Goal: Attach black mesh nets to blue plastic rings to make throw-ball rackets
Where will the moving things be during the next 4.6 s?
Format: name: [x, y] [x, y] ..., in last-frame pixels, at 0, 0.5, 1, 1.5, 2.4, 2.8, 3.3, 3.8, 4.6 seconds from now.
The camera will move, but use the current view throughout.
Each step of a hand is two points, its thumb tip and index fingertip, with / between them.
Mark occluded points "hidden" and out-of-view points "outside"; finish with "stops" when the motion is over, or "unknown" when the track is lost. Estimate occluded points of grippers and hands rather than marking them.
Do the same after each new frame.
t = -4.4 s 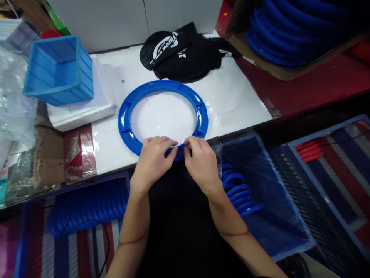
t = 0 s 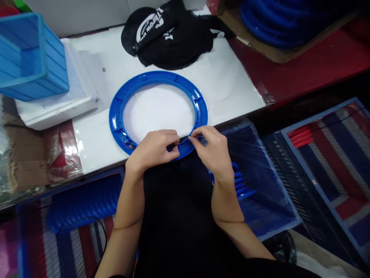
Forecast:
thin silver wire: [184, 138] [189, 136] [188, 137] [189, 138] [192, 138] stops
left hand: [174, 148]/[175, 152] [183, 141]/[186, 142] [179, 146]/[184, 147] [183, 144]/[190, 143] [185, 141]/[188, 142] [183, 143]/[185, 146] stops
right hand: [191, 137]/[191, 140] [194, 138]/[190, 142] [194, 133]/[192, 136] [193, 140]/[190, 141] [195, 138]/[190, 138] [205, 134]/[202, 135] [197, 135]/[198, 136] [197, 133]/[197, 136] [198, 141]/[193, 142]

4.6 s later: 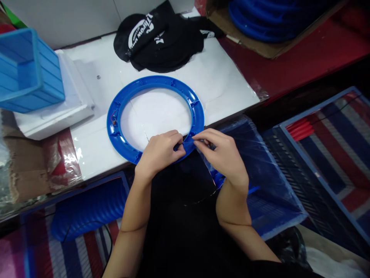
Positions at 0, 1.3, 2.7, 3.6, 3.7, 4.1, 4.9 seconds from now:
left hand: [178, 146]/[180, 149] [182, 146]/[181, 148] [182, 148]/[183, 149] [180, 147]/[181, 150] [181, 147]/[182, 149] [184, 140]/[185, 142] [178, 146]/[179, 147]
right hand: [194, 141]/[189, 143] [195, 131]/[194, 133] [195, 134]/[191, 135] [194, 132]/[190, 134] [195, 133]/[191, 135] [196, 137]/[188, 141] [193, 130]/[191, 132]

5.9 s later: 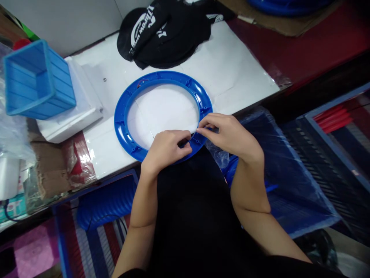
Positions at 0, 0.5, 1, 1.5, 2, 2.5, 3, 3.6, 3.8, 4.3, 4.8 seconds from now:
thin silver wire: [194, 133] [194, 133] [194, 133] [194, 134] [193, 141] [194, 133] [197, 139] [195, 134] [194, 134] [192, 138] [195, 135]
left hand: [186, 145]/[187, 147] [185, 145]/[186, 148] [185, 145]/[187, 147] [185, 145]/[187, 147] [190, 143]/[189, 146] [185, 146]/[185, 151] [191, 141]/[194, 141] [185, 147]/[191, 147] [185, 147]/[190, 147] [187, 150]/[192, 146] [187, 145]/[189, 147]
right hand: [197, 130]/[199, 133] [198, 131]/[201, 135] [199, 131]/[204, 140] [199, 133]/[204, 140] [197, 144]/[198, 150] [198, 130]/[197, 134] [198, 141]/[196, 149] [197, 132]/[198, 135] [196, 132]/[199, 135] [195, 139]/[198, 143] [200, 134]/[200, 138]

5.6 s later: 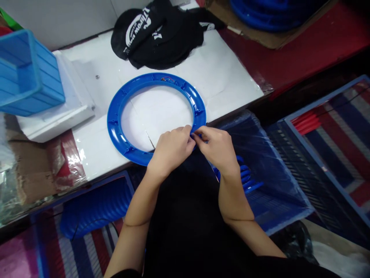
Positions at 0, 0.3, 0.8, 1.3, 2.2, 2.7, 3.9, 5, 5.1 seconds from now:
thin silver wire: [192, 134] [196, 133] [192, 128] [190, 134] [188, 134] [187, 133] [190, 133] [190, 127] [190, 127]
left hand: [188, 138]/[188, 138] [186, 139]/[189, 139] [185, 141]/[187, 142] [187, 137]/[188, 139] [182, 145]/[182, 150] [182, 146]/[181, 150] [180, 147]/[189, 137] [177, 147]/[186, 137] [174, 147]/[185, 138]
right hand: [193, 135]/[193, 139] [200, 135]/[198, 137] [195, 126]/[195, 129] [193, 138]/[191, 144] [192, 130]/[193, 133] [191, 131]/[193, 134] [192, 131]/[194, 134] [192, 118]/[192, 122] [193, 120]/[192, 124]

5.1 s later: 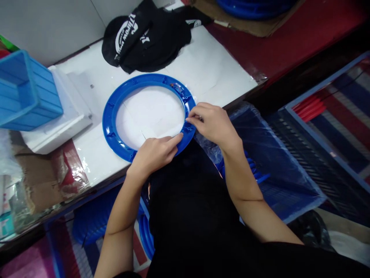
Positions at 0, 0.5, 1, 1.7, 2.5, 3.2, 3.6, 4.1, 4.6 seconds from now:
blue plastic ring: [150, 119] [145, 123] stops
thin silver wire: [185, 125] [179, 135] [177, 128] [180, 134] stops
left hand: [172, 146]/[182, 137] [176, 140]/[179, 141] [175, 143]/[176, 145] [176, 141]/[181, 140] [174, 144]/[179, 144] stops
right hand: [188, 118]/[187, 121] [182, 135]/[181, 138] [183, 125]/[178, 132] [186, 135]/[180, 137] [184, 127]/[176, 133] [187, 129]/[180, 132] [184, 127]/[175, 130] [189, 133]/[179, 125] [188, 137]/[177, 126]

